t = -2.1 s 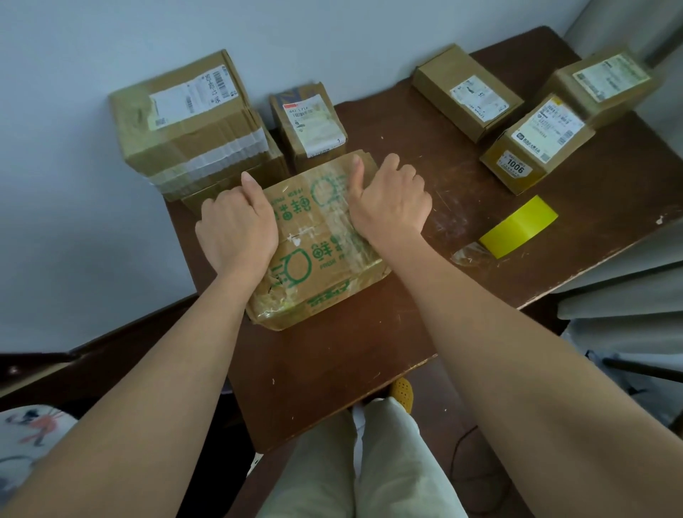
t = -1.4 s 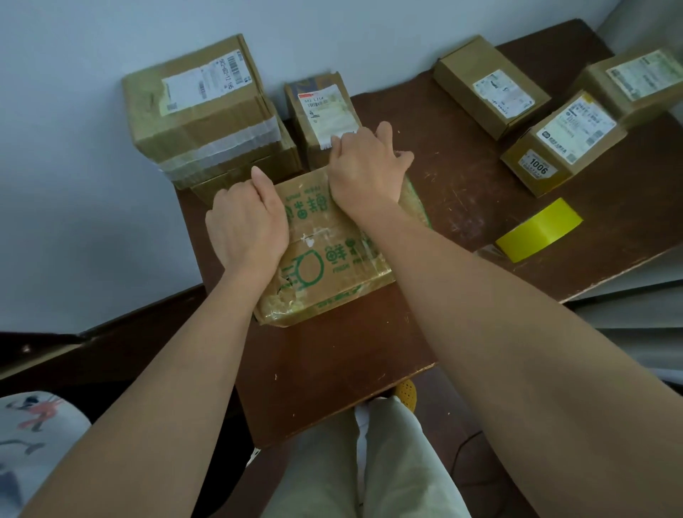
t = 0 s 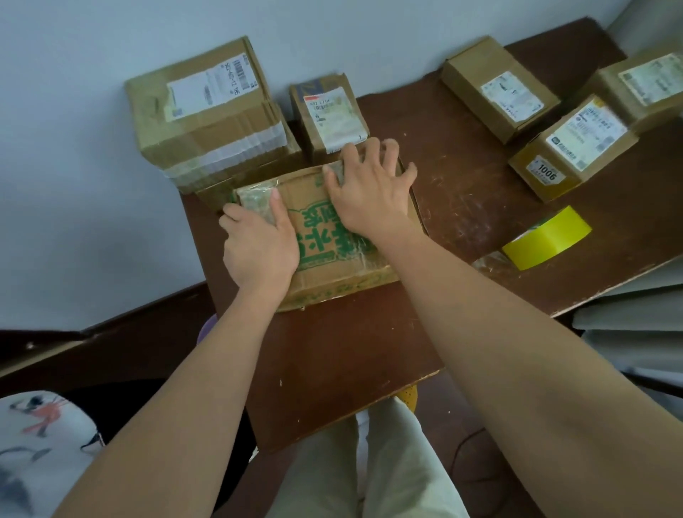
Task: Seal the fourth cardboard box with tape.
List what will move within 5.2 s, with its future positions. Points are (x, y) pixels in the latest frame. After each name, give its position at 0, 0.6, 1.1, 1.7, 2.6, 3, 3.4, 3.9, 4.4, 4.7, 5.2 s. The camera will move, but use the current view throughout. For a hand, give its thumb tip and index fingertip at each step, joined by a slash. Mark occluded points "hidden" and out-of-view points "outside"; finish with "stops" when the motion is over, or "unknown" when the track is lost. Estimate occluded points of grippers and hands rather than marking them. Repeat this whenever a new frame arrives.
cardboard box with green print: (326, 235) (339, 243) (336, 220) (334, 232) (347, 223) (372, 199) (379, 193) (421, 194) stops
yellow tape roll: (546, 237) (546, 237) (546, 237) (546, 237) (546, 237) (546, 237) (546, 237) (546, 237) (555, 234) (569, 238) (636, 207)
left hand: (272, 188)/(234, 203) (257, 193)/(254, 200) (268, 197)/(253, 212) (275, 221)/(258, 214) (265, 211)/(271, 219) (245, 178)/(265, 185) (289, 166)/(303, 175) (320, 196)/(301, 196) (491, 264)/(484, 242) (490, 255)/(493, 237) (545, 236)/(540, 243)
right hand: (331, 164)/(347, 162) (391, 140)/(401, 153) (362, 212)/(428, 172) (372, 155)/(385, 169) (418, 217)/(443, 199) (482, 194)/(483, 189) (481, 182)/(488, 156) (616, 207)/(618, 191) (509, 245)/(510, 247) (529, 243)/(513, 246) (596, 203)/(587, 199)

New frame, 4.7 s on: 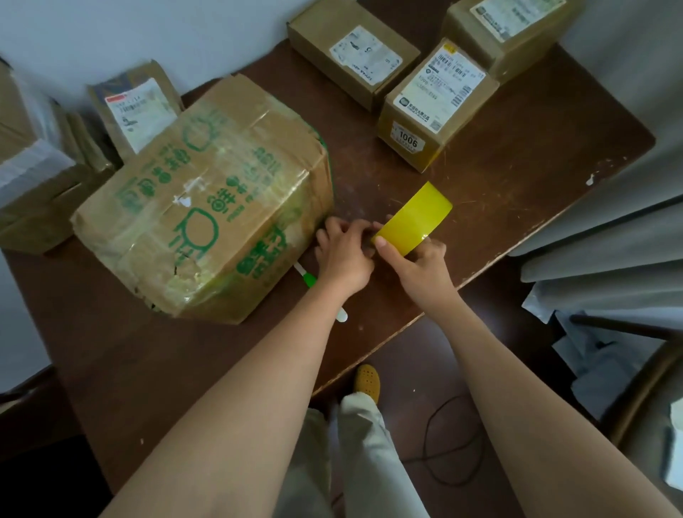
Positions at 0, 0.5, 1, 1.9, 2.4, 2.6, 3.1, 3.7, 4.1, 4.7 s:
cardboard box with green print: (208, 201) (208, 201) (208, 201) (208, 201) (185, 214) (196, 210) (223, 209) (219, 210) (212, 211) (223, 218)
yellow tape roll: (413, 220) (462, 175) (501, 163) (371, 75) (310, 126) (309, 100) (367, 129) (366, 195) (353, 193) (372, 186)
left hand: (365, 245)/(368, 223) (399, 219)/(393, 228) (408, 217)/(397, 220) (160, 51)/(160, 89) (132, 142)/(116, 167) (147, 156)/(130, 167) (154, 89)/(145, 113) (167, 109)/(179, 131) (146, 116)/(163, 140) (153, 131)/(175, 157)
right hand: (377, 232)/(370, 236) (430, 175)/(423, 172) (468, 148)/(462, 149) (321, 52)/(342, 53) (245, 123)/(265, 111) (248, 111)/(263, 99) (286, 175)/(348, 100) (243, 235)/(352, 160) (272, 240)/(378, 133) (280, 219)/(337, 153)

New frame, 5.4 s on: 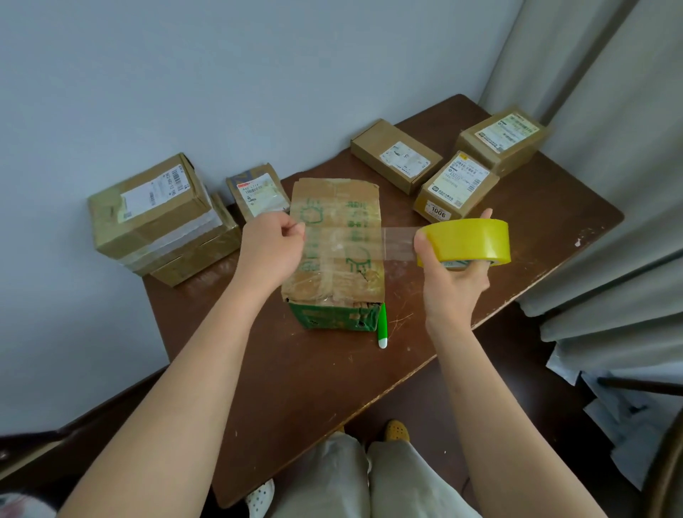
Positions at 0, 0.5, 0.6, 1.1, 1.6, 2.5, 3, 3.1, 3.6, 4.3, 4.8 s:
cardboard box with green print: (336, 254) (330, 253) (330, 253) (327, 252) (330, 251) (330, 250) (334, 249) (328, 249) (331, 245) (329, 247) (313, 252)
yellow tape roll: (464, 242) (427, 258) (423, 260) (417, 262) (420, 265) (422, 277) (423, 276) (418, 278) (422, 276) (419, 269) (410, 262)
left hand: (294, 220)/(299, 240) (267, 252)/(273, 275) (266, 254)/(275, 276) (266, 255)/(272, 281) (271, 255)/(269, 281) (277, 260)/(290, 270) (291, 226)/(270, 224) (294, 231)/(264, 225) (350, 232)/(308, 217) (377, 234)/(305, 222) (342, 239)/(285, 202)
right hand: (418, 234)/(498, 210) (380, 254)/(442, 230) (377, 257)/(441, 230) (369, 257)/(433, 230) (371, 263)/(430, 235) (372, 274)/(428, 250) (371, 275)/(427, 249) (365, 279)/(420, 251) (370, 273)/(423, 253) (407, 251)/(399, 265) (389, 241)/(389, 267)

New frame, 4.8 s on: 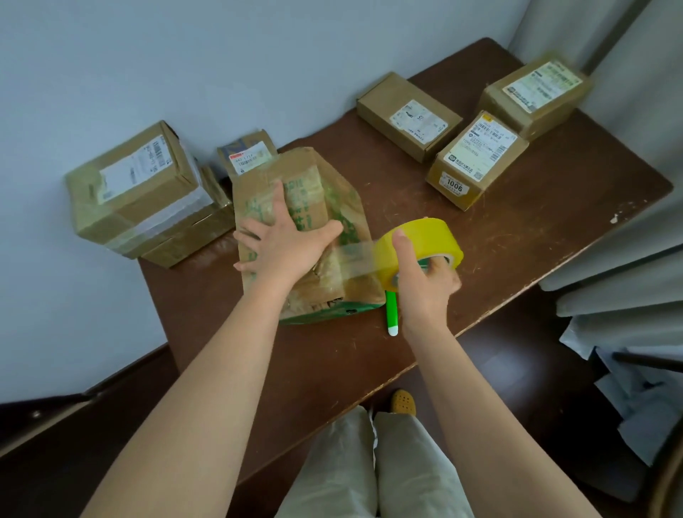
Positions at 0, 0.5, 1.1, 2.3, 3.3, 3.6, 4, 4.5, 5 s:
cardboard box with green print: (309, 237) (271, 254) (271, 250) (281, 270) (282, 268) (282, 268) (282, 268) (283, 267) (269, 269)
yellow tape roll: (418, 251) (366, 235) (386, 231) (375, 203) (372, 183) (384, 204) (386, 215) (369, 231) (374, 232)
left hand: (341, 223)/(276, 180) (250, 239)/(200, 222) (274, 204)/(213, 183) (238, 233)/(206, 216) (238, 232)/(206, 215) (237, 233)/(205, 216) (237, 233)/(206, 215) (235, 238)/(209, 219) (307, 248)/(290, 222)
right hand: (394, 227)/(395, 255) (331, 216)/(388, 187) (355, 220)/(373, 227) (339, 207)/(358, 202) (328, 196)/(357, 203) (342, 207)/(377, 224) (348, 224)/(383, 236) (336, 237)/(356, 252) (345, 242)/(363, 251)

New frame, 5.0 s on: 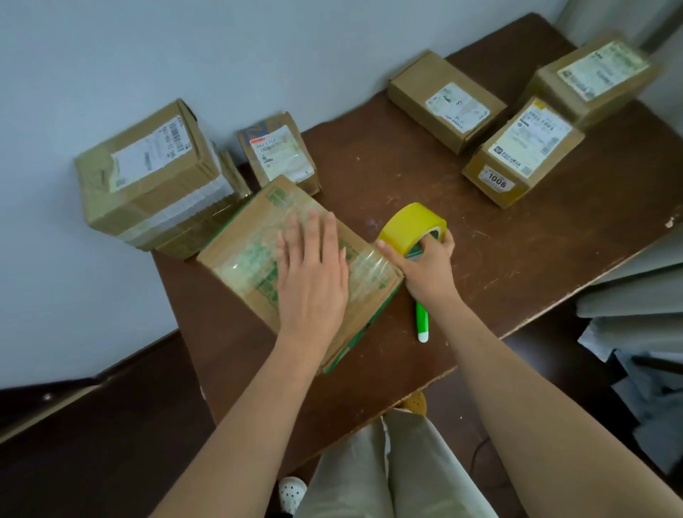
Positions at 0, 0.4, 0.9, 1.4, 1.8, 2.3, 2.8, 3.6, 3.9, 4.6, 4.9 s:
cardboard box with green print: (299, 269) (293, 263) (291, 273) (309, 247) (297, 261) (286, 281) (292, 271) stops
yellow tape roll: (412, 231) (406, 233) (409, 240) (413, 200) (372, 220) (379, 199) (396, 184) (377, 160) (379, 161) (381, 168) (375, 180)
left hand: (343, 248)/(322, 217) (368, 230)/(343, 218) (355, 237)/(323, 193) (325, 218)/(316, 177) (266, 194)/(240, 185) (283, 267)/(222, 240) (276, 236)/(224, 236) (283, 236)/(227, 230) stops
right hand: (380, 240)/(397, 250) (376, 244)/(394, 258) (406, 221)/(430, 199) (375, 210)/(422, 140) (329, 237)/(332, 210) (329, 238)/(345, 179) (343, 206)/(374, 174) (319, 212)/(340, 126) (325, 204)/(346, 130) (342, 207)/(355, 150) (337, 209)/(347, 160)

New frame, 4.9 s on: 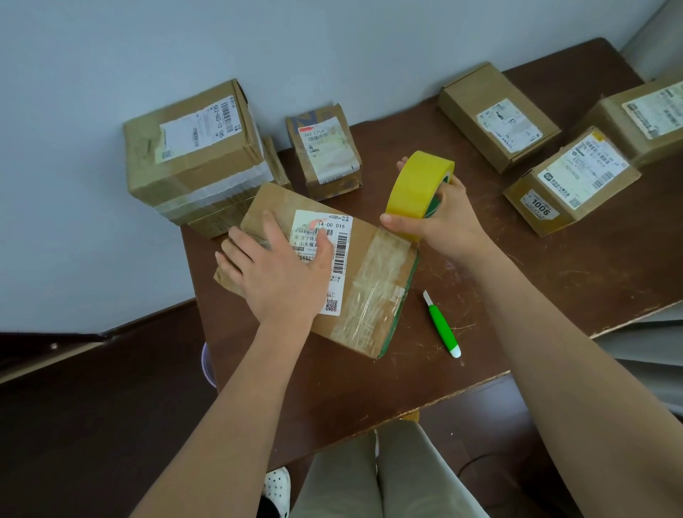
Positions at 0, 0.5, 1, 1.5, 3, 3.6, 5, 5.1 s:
cardboard box with green print: (320, 270) (322, 270) (320, 269) (320, 270) (313, 278) (305, 288) (322, 288) (327, 290)
yellow tape roll: (419, 190) (423, 186) (429, 149) (422, 187) (420, 231) (408, 240) (406, 195) (415, 197)
left hand: (319, 233)/(263, 218) (320, 234)/(263, 216) (319, 235)/(263, 218) (319, 235)/(263, 217) (377, 229)/(357, 232) (368, 235)/(362, 260) (417, 250)/(369, 262) (427, 252)/(386, 256)
right hand: (379, 216)/(394, 167) (377, 210)/(397, 156) (370, 204)/(390, 136) (382, 212)/(395, 173) (385, 234)/(396, 258) (433, 263)/(421, 273) (467, 252)/(454, 251) (474, 223)/(438, 217)

